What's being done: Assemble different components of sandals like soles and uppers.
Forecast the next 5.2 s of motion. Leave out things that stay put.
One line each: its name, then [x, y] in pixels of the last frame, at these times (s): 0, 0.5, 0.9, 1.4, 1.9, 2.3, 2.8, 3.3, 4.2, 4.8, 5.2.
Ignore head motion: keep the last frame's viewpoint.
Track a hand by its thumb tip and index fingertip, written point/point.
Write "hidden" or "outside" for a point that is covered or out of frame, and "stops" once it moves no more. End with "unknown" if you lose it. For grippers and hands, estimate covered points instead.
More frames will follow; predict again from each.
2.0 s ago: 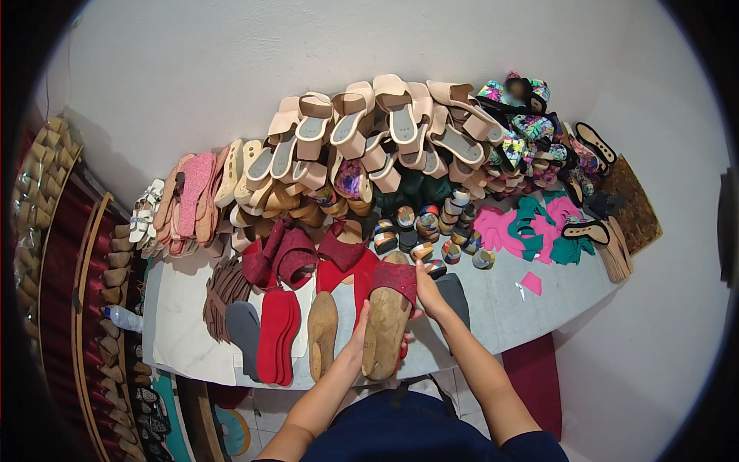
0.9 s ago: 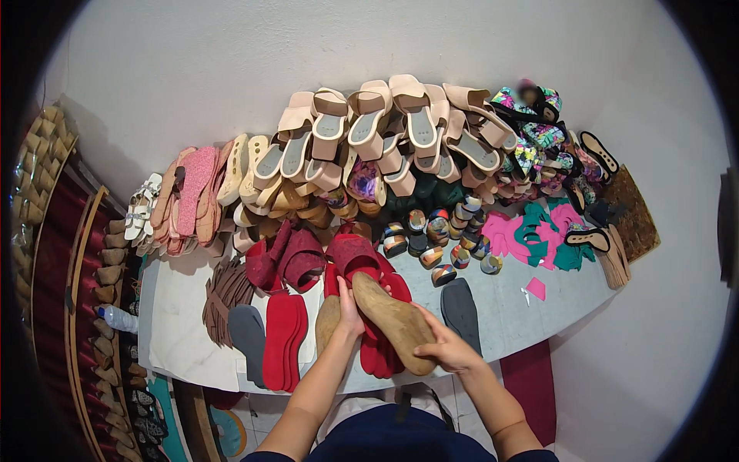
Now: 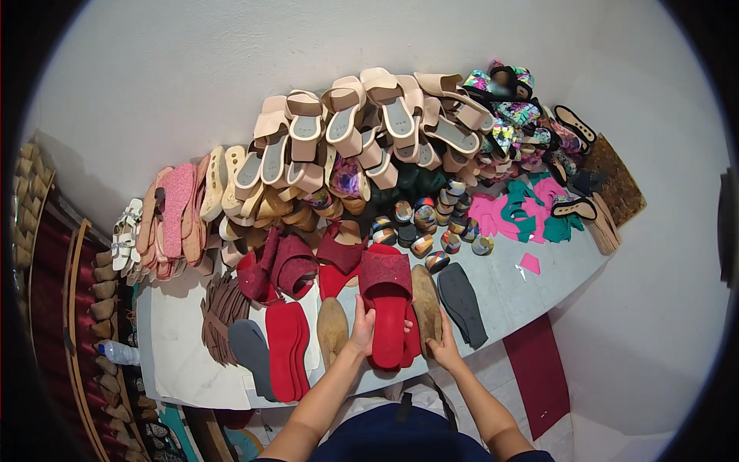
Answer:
red sandal with maroon strap: [388, 306] [431, 285] [444, 270] [448, 272] [440, 271] [438, 270] [434, 272] [429, 273] [430, 278] [430, 271] [422, 280]
wooden shoe last: [427, 306] [447, 332] stops
left hand: [358, 294]/[402, 300] [417, 285]/[419, 277] [421, 276]/[419, 262] [433, 281]/[428, 265] [426, 279]/[424, 261] [420, 273]/[417, 257] [420, 274]/[417, 259] [398, 255]/[424, 254] [403, 249]/[413, 242] [427, 269]/[414, 250] [411, 265]/[406, 251]
right hand: [430, 340]/[439, 307] [441, 288]/[436, 276] [458, 267]/[448, 262] [461, 267]/[449, 266] [455, 264]/[446, 268] [452, 264]/[442, 265] [447, 265]/[436, 264] [440, 269]/[430, 269] [438, 275]/[432, 275] [439, 268]/[434, 272] [433, 273]/[426, 278]

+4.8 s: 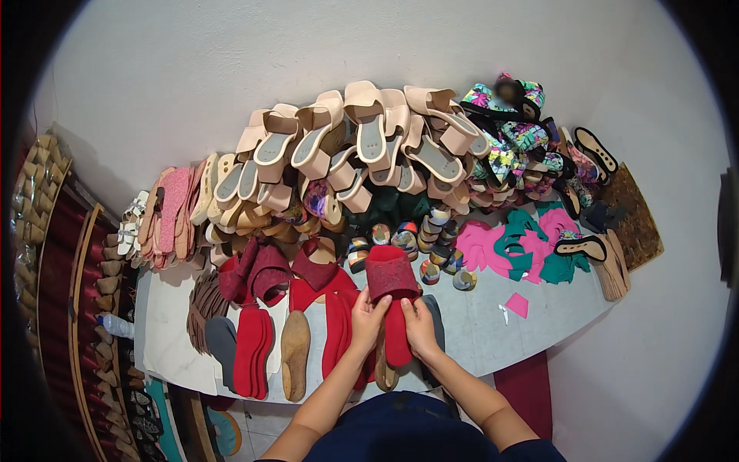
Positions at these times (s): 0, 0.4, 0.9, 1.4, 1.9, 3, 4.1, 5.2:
red sandal with maroon strap: [394, 303] [385, 310] [385, 307] [391, 305] [374, 291] [404, 328] [411, 331] [403, 323]
left hand: [388, 300]/[380, 279] [376, 293]/[373, 278] [374, 286]/[366, 268] [385, 288]/[377, 269] [387, 303]/[392, 299] [405, 323]/[412, 323] [409, 321]/[414, 318] [410, 333]/[410, 320]
right hand: [404, 300]/[400, 303] [396, 305]/[391, 308] [396, 304]/[389, 302] [403, 303]/[397, 299] [391, 328]/[388, 304] [381, 266]/[402, 279] [389, 267]/[392, 264] [424, 250]/[421, 257]

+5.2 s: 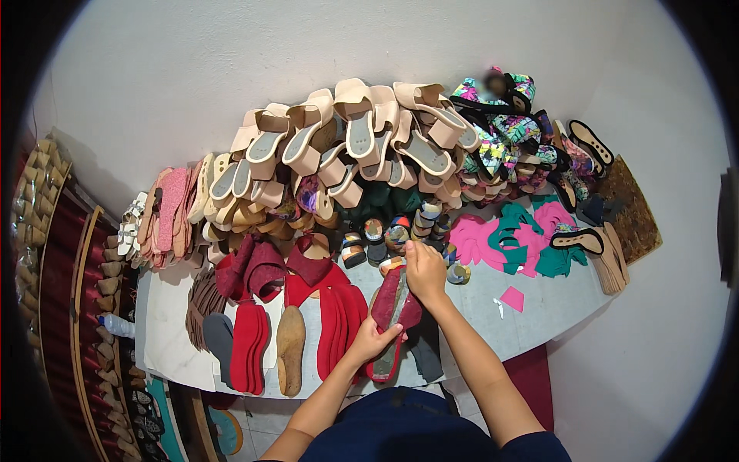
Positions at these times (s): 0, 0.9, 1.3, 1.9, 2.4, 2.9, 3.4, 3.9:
red sandal with maroon strap: [394, 316] [474, 335] [557, 356] [580, 345] [565, 328] [560, 331] [560, 330] [554, 338]
left hand: [402, 326]/[401, 313] [474, 348]/[476, 336] [556, 368]/[557, 358] [578, 356]/[577, 350] [565, 337]/[562, 335] [563, 327]/[561, 332] [558, 319]/[558, 329] [553, 321]/[555, 324]
right hand: [413, 244]/[412, 250] [519, 280]/[513, 293] [601, 313]/[597, 324] [624, 310]/[613, 314] [601, 287]/[600, 297] [597, 288]/[596, 298] [600, 298]/[597, 297] [585, 308]/[589, 305]

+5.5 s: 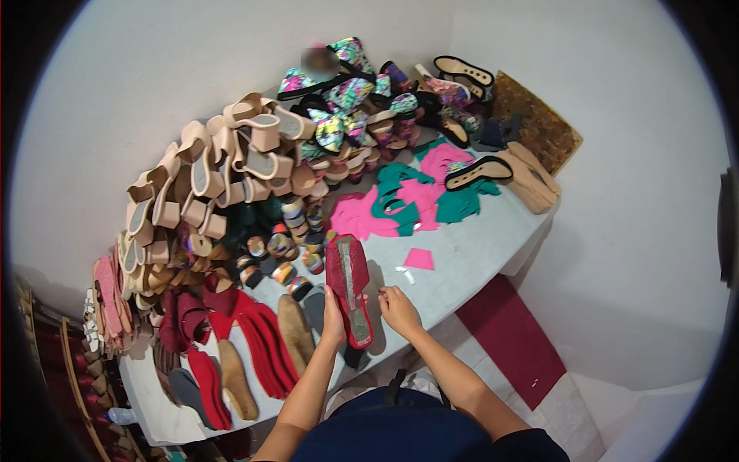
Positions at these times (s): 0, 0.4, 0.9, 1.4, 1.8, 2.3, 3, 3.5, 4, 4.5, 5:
red sandal with maroon strap: [351, 290] [300, 299] [349, 293] [420, 278] [433, 278] [434, 272] [412, 274] [379, 283] [333, 298] [313, 307] [318, 306]
dark grey outsole: [319, 315] [345, 329] [393, 301] [469, 284] [460, 273] [462, 263] [437, 269] [409, 268] [357, 286] [334, 293] [333, 293]
left hand: [324, 287]/[352, 282] [274, 292]/[303, 290] [323, 282]/[353, 284] [397, 268]/[420, 269] [414, 266]/[435, 265] [411, 262]/[432, 258] [386, 268]/[414, 264] [348, 283]/[382, 277] [309, 296]/[339, 283] [291, 303]/[320, 288] [294, 297]/[319, 281]
right hand: [384, 297]/[385, 287] [335, 321]/[347, 306] [406, 294]/[405, 288] [464, 267]/[449, 263] [474, 258]/[464, 252] [478, 247]/[469, 238] [451, 251]/[443, 244] [423, 250]/[415, 244] [370, 268]/[365, 258] [346, 276]/[344, 261] [346, 275]/[350, 259]

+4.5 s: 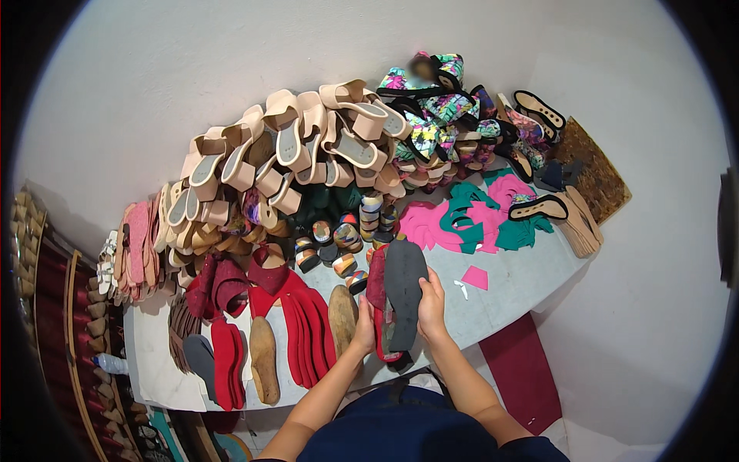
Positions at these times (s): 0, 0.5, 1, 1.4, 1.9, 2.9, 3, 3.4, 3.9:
red sandal with maroon strap: [380, 303] [386, 302] [373, 288] [368, 292] [367, 299] [382, 303] [382, 303] [377, 300] [377, 298]
dark grey outsole: [404, 293] [402, 293] [413, 283] [402, 283] [383, 298] [403, 303] [403, 300] [393, 296] [396, 291]
left hand: [360, 294]/[389, 286] [368, 289]/[390, 279] [345, 283]/[376, 278] [342, 290]/[371, 284] [358, 293]/[375, 287] [365, 296]/[389, 290] stops
right hand: [421, 279]/[419, 264] [419, 278]/[424, 264] [427, 262]/[423, 251] [407, 267]/[409, 252] [374, 286]/[373, 270] [398, 251]/[409, 248] [402, 244]/[411, 244] [398, 234]/[407, 238] [399, 228]/[408, 231]

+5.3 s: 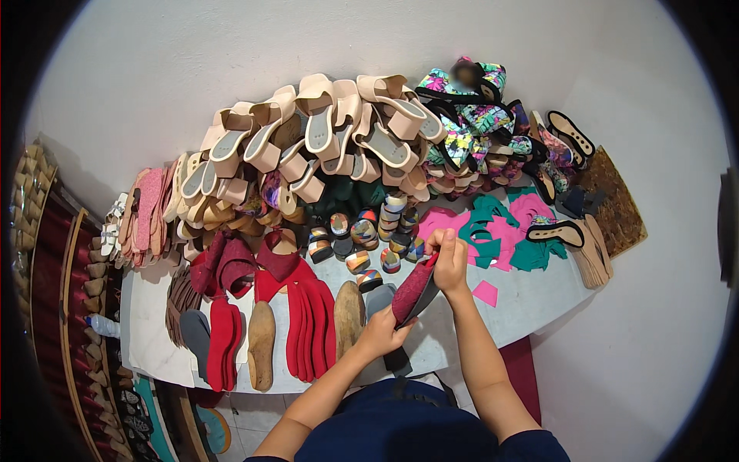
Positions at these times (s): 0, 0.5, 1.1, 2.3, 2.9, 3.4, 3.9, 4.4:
red sandal with maroon strap: [408, 298] [403, 296] [393, 303] [386, 308] [390, 304] stops
dark grey outsole: [421, 301] [419, 298] [410, 306] [395, 301] [403, 304] stops
left hand: [413, 324]/[412, 303] [413, 321]/[406, 305] [412, 326]/[414, 302] [399, 317]/[407, 304] [413, 321]/[408, 298] [408, 320]/[410, 308] [391, 297]/[405, 300] [400, 305]/[407, 305]
right hand: [449, 229]/[434, 252] [448, 216]/[431, 249] [418, 218]/[425, 246] [400, 236]/[411, 244] [408, 241]/[404, 242] [393, 228]/[395, 235] [396, 222]/[397, 237] [398, 215]/[399, 243]

